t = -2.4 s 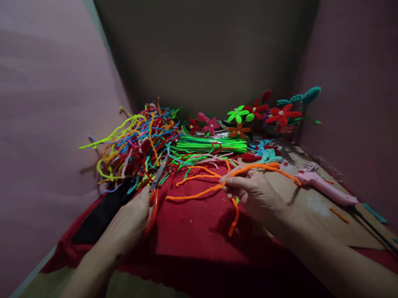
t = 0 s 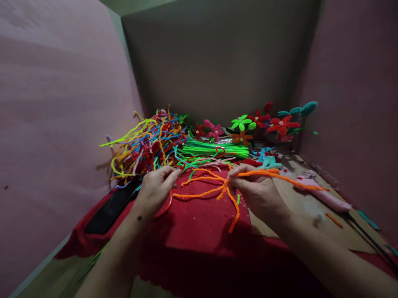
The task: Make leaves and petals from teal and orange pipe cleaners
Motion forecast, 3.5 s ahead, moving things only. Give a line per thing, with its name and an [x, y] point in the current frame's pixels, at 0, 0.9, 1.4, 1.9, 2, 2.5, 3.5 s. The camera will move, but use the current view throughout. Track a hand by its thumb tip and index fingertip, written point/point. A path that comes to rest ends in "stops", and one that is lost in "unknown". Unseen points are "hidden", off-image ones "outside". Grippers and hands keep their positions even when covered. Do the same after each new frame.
scissors with yellow and red handles: [160, 199] [188, 209] [206, 216] [207, 212] [206, 212] [202, 213] [199, 214]
long orange pipe cleaner: [271, 175] [250, 174] [250, 176] [250, 176] [249, 176] [249, 178] [246, 178]
right hand: [230, 179]/[232, 178] [230, 187]/[231, 181] [232, 190]/[235, 182] [231, 194]/[234, 185] [231, 195]/[234, 186] [229, 199]/[231, 190] [228, 200]/[232, 196]

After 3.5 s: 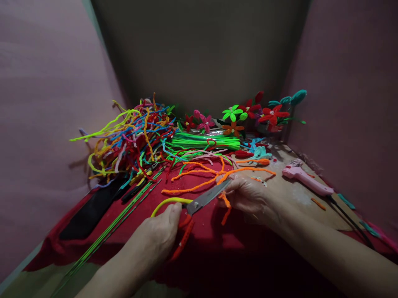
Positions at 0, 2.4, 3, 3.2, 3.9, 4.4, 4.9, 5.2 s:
scissors with yellow and red handles: [190, 209] [153, 180] stops
long orange pipe cleaner: [238, 170] [210, 166] [215, 175] [235, 185] [229, 184] [222, 172] [211, 166] [213, 163]
right hand: [220, 193]/[224, 189] [238, 150]/[237, 149] [251, 148]/[255, 146] [251, 149]/[258, 150] [252, 151]/[258, 149] [249, 151]/[254, 150] [243, 154]/[242, 153] [241, 151]/[242, 150]

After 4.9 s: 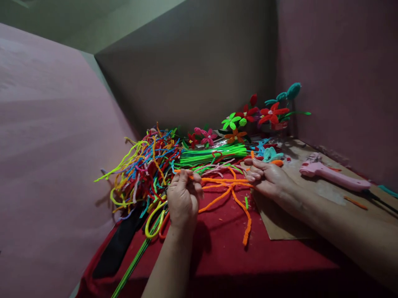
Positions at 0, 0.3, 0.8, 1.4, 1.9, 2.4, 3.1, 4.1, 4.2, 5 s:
long orange pipe cleaner: [220, 180] [220, 178] [239, 195] [239, 182] [240, 165] [240, 165] [219, 169] [215, 166] [219, 163] [218, 159]
left hand: [188, 168]/[192, 174] [190, 167]/[191, 167] [223, 178]/[221, 174] [224, 169]/[226, 169] [243, 154]/[243, 155] [243, 159]/[241, 167] [210, 151]/[207, 158] [213, 155]/[211, 158] [222, 160]/[221, 159] [230, 163]/[230, 170]
right hand: [251, 161]/[249, 160] [248, 158]/[248, 158] [252, 153]/[256, 155] [254, 151]/[251, 149] [244, 156]/[238, 163] [237, 169]/[236, 173] [226, 184]/[237, 198] [229, 180]/[233, 189] [231, 176]/[235, 186] [231, 176]/[232, 182]

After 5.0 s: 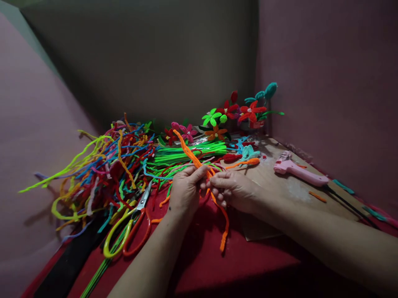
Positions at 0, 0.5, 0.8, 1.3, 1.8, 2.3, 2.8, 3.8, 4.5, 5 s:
long orange pipe cleaner: [195, 160] [196, 162] [193, 165] [201, 168] [218, 155] [219, 154] [223, 154] [210, 166] [213, 171] [211, 170]
left hand: [208, 165]/[209, 172] [208, 166]/[203, 177] [203, 164]/[198, 170] [209, 167]/[208, 171] [217, 172]/[217, 176] [225, 182]/[221, 188] [221, 174]/[225, 181] [213, 173]/[212, 175] [212, 185]/[208, 191] [209, 184]/[208, 190]
right hand: [209, 179]/[210, 185] [208, 183]/[213, 192] [207, 182]/[209, 191] [209, 184]/[211, 190] [216, 167]/[216, 170] [214, 170]/[217, 171] [217, 165]/[219, 168] [212, 180]/[220, 184] [215, 192]/[220, 192] [216, 188]/[217, 191]

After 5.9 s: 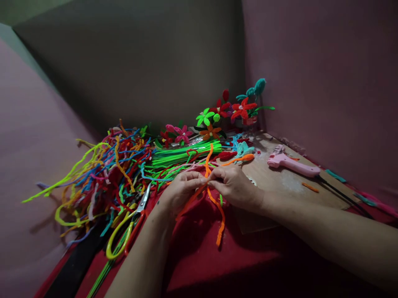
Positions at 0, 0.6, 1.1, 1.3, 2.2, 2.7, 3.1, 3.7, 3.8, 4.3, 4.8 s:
long orange pipe cleaner: [206, 175] [201, 188] [204, 186] [204, 175] [201, 182] [202, 182] [205, 183] [204, 181] [203, 181] [203, 179] [205, 177]
left hand: [209, 181]/[206, 186] [210, 190]/[209, 192] [209, 184]/[206, 187] [208, 178]/[204, 182] [200, 179]/[198, 185] [204, 179]/[203, 183] [205, 174]/[202, 177] [203, 172]/[202, 179] [202, 171]/[201, 178] [207, 170]/[206, 182] [205, 166]/[207, 173]
right hand: [210, 182]/[209, 186] [209, 194]/[213, 193] [213, 183]/[210, 190] [210, 180]/[207, 185] [207, 175]/[203, 175] [205, 187]/[215, 194] [204, 183]/[212, 194] [204, 188]/[209, 197] [204, 187]/[209, 196] [204, 182]/[207, 194] [202, 184]/[205, 195]

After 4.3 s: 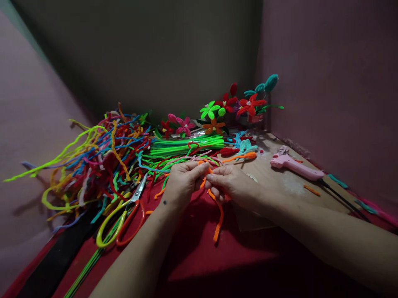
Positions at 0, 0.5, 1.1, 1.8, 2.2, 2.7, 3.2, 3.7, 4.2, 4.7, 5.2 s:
long orange pipe cleaner: [205, 172] [207, 171] [207, 174] [216, 160] [215, 161] [217, 164] [223, 166] [217, 166] stops
left hand: [211, 164]/[209, 176] [209, 159]/[210, 167] [211, 166]/[209, 171] [209, 162]/[210, 164] [218, 166]/[219, 176] [223, 170]/[215, 185] [216, 176]/[221, 170] [210, 169]/[217, 167] [214, 174]/[216, 177] [214, 176]/[215, 182] [214, 175]/[214, 181]
right hand: [206, 176]/[208, 188] [204, 177]/[206, 189] [208, 171]/[205, 180] [212, 161]/[209, 162] [213, 163]/[210, 163] [215, 159]/[217, 163] [220, 157]/[225, 158] [214, 161]/[216, 162] [212, 163]/[216, 166] [213, 168]/[212, 173] [215, 168]/[213, 171]

